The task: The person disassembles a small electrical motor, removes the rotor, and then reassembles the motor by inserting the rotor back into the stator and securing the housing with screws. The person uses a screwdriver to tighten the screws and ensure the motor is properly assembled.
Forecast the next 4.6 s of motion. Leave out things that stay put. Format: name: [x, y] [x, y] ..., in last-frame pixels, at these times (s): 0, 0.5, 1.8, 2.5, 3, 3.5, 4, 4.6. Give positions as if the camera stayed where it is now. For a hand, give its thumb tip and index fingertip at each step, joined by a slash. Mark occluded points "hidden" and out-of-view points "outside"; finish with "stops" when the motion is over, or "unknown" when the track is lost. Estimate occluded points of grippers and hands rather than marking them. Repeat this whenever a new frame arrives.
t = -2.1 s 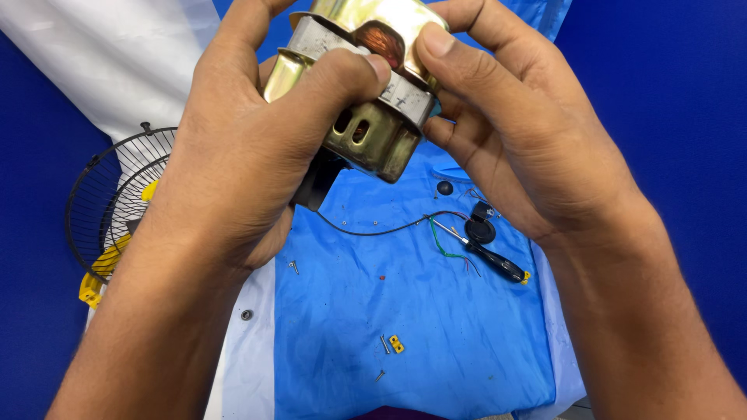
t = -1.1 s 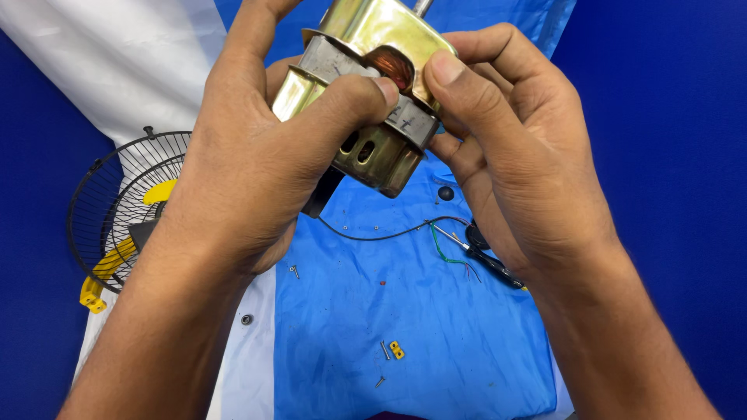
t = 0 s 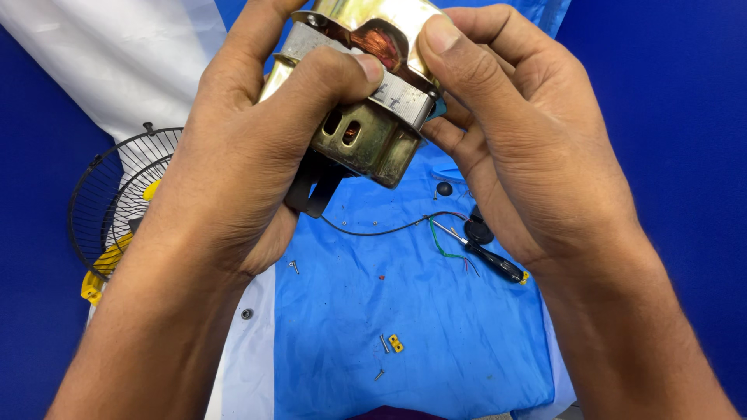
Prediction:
brass-colored electric motor: [357, 89] [365, 92] [361, 132] [373, 109] [407, 118] [350, 262] [306, 286] [325, 262]
left hand: [364, 66]/outside [364, 72]/outside [353, 113]/[346, 72] [342, 74]/[357, 79] [369, 67]/[409, 100] [344, 240]/[354, 228] [292, 261]/[309, 262] [319, 239]/[326, 236]
right hand: [451, 22]/[418, 28] [445, 37]/[413, 22] [411, 108]/[388, 83] [347, 188]/[393, 49] [433, 94]/[400, 93] [365, 246]/[348, 229] [415, 245]/[424, 235] [414, 236]/[417, 233]

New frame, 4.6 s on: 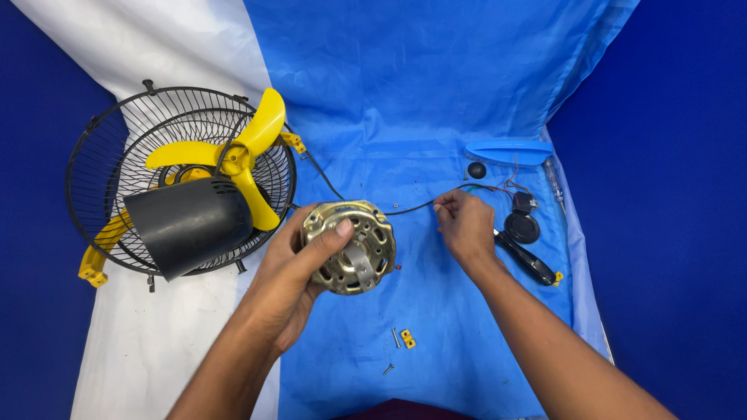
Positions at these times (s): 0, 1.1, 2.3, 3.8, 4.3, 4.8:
brass-colored electric motor: [349, 247] [382, 207] [386, 334] [375, 279] [372, 272] [374, 279]
small metal nut: [408, 206] [408, 206] [408, 206] [408, 206] [401, 225] [366, 276]
left hand: [345, 224]/[348, 213] [415, 208]/[366, 167] [412, 359]/[377, 309] [391, 324]/[376, 246] [390, 315]/[369, 243] [393, 322]/[370, 257]
right hand: [437, 206]/[439, 201] [406, 175]/[396, 158] [394, 320]/[378, 296] [413, 218]/[417, 212] [406, 208]/[412, 205] [373, 248]/[374, 236]

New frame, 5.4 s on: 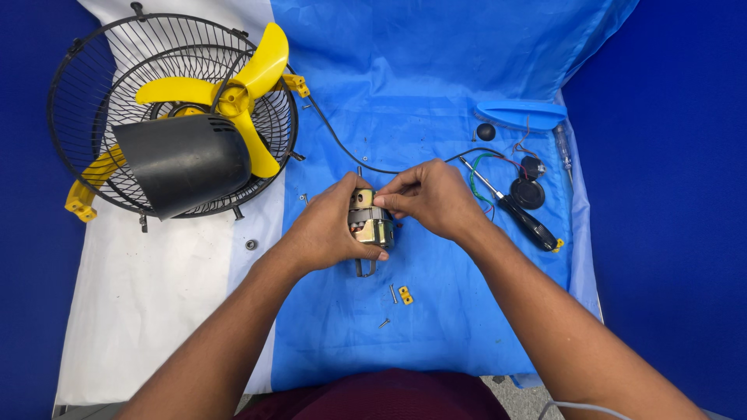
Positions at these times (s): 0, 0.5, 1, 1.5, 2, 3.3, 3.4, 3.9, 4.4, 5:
left hand: [386, 263]/[368, 195] [385, 263]/[367, 197] [386, 254]/[366, 182] [384, 236]/[366, 184] [377, 212]/[361, 195] [374, 218]/[350, 188] [375, 218]/[352, 187] [375, 213]/[365, 187] [372, 213]/[369, 185] [370, 203]/[353, 187]
right hand: [379, 201]/[379, 198] [379, 201]/[381, 200] [382, 193]/[385, 196] [386, 194]/[386, 186] [383, 194]/[382, 191] [371, 194]/[372, 189] [373, 197]/[373, 194] [377, 194]/[372, 193] [374, 190]/[379, 194] [504, 215]/[516, 194]

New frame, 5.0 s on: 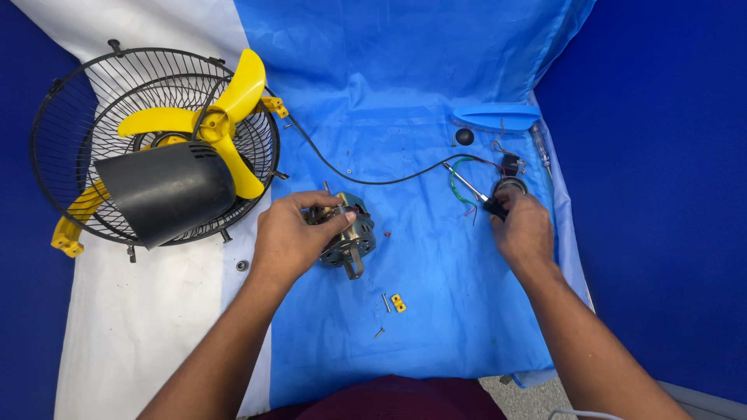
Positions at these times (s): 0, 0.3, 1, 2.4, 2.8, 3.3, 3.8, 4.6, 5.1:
brass-colored electric motor: [345, 230] [348, 228] [342, 202] [340, 196] stops
black-handled screwdriver: [493, 207] [516, 206] [440, 228] [406, 242] [407, 235] [409, 232] [403, 235] stops
green and red wires: [453, 183] [462, 178] [392, 180] stops
left hand: [353, 219]/[337, 203] [352, 209]/[334, 198] [340, 178]/[326, 171] stops
right hand: [492, 220]/[501, 198] [514, 224]/[526, 203] [432, 234]/[428, 214] [400, 251]/[398, 231] [405, 236]/[405, 234] [404, 244]/[408, 242] [401, 247]/[404, 254] stops

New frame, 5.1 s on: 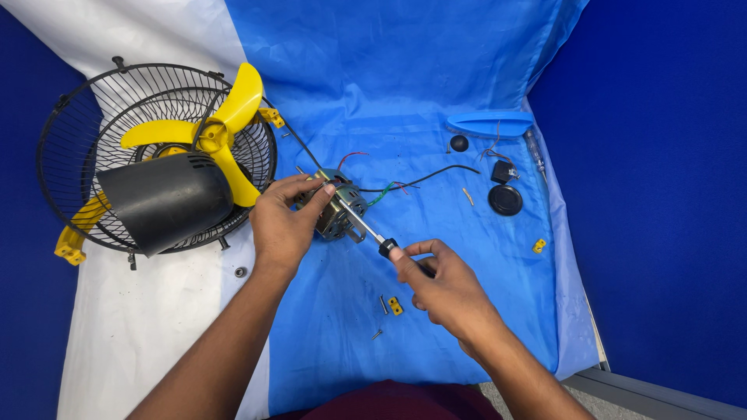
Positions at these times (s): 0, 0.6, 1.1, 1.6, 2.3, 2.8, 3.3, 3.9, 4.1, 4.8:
right hand: [395, 260]/[404, 264] [396, 266]/[409, 263] [394, 268]/[411, 267] [396, 272]/[413, 268] [410, 254]/[414, 276] [415, 251]/[410, 276] [420, 247]/[412, 278] [407, 248]/[414, 275] [404, 261]/[415, 273] [418, 253]/[413, 284]

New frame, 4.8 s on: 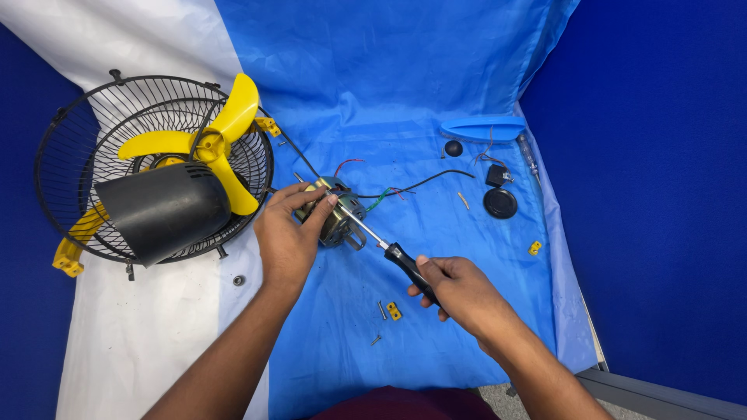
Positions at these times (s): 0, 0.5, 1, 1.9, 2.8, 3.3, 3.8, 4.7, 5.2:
black-handled screwdriver: [396, 253] [397, 253] [398, 255] [394, 259] [394, 241] [395, 232] [388, 232] [387, 234] [389, 239]
left hand: [334, 199]/[320, 189] [334, 200]/[322, 189] [335, 201]/[323, 190] [324, 193]/[321, 197] [347, 224]/[320, 183] [346, 227]/[322, 184] [341, 228]/[314, 188] [341, 226]/[311, 187] [338, 233]/[317, 190]
right hand: [415, 259]/[411, 290] [414, 259]/[411, 281] [410, 268]/[413, 296] [406, 261]/[401, 278] [414, 241]/[405, 260] [406, 243]/[401, 229] [392, 248]/[393, 221] [387, 248]/[386, 218] [406, 233]/[391, 242]

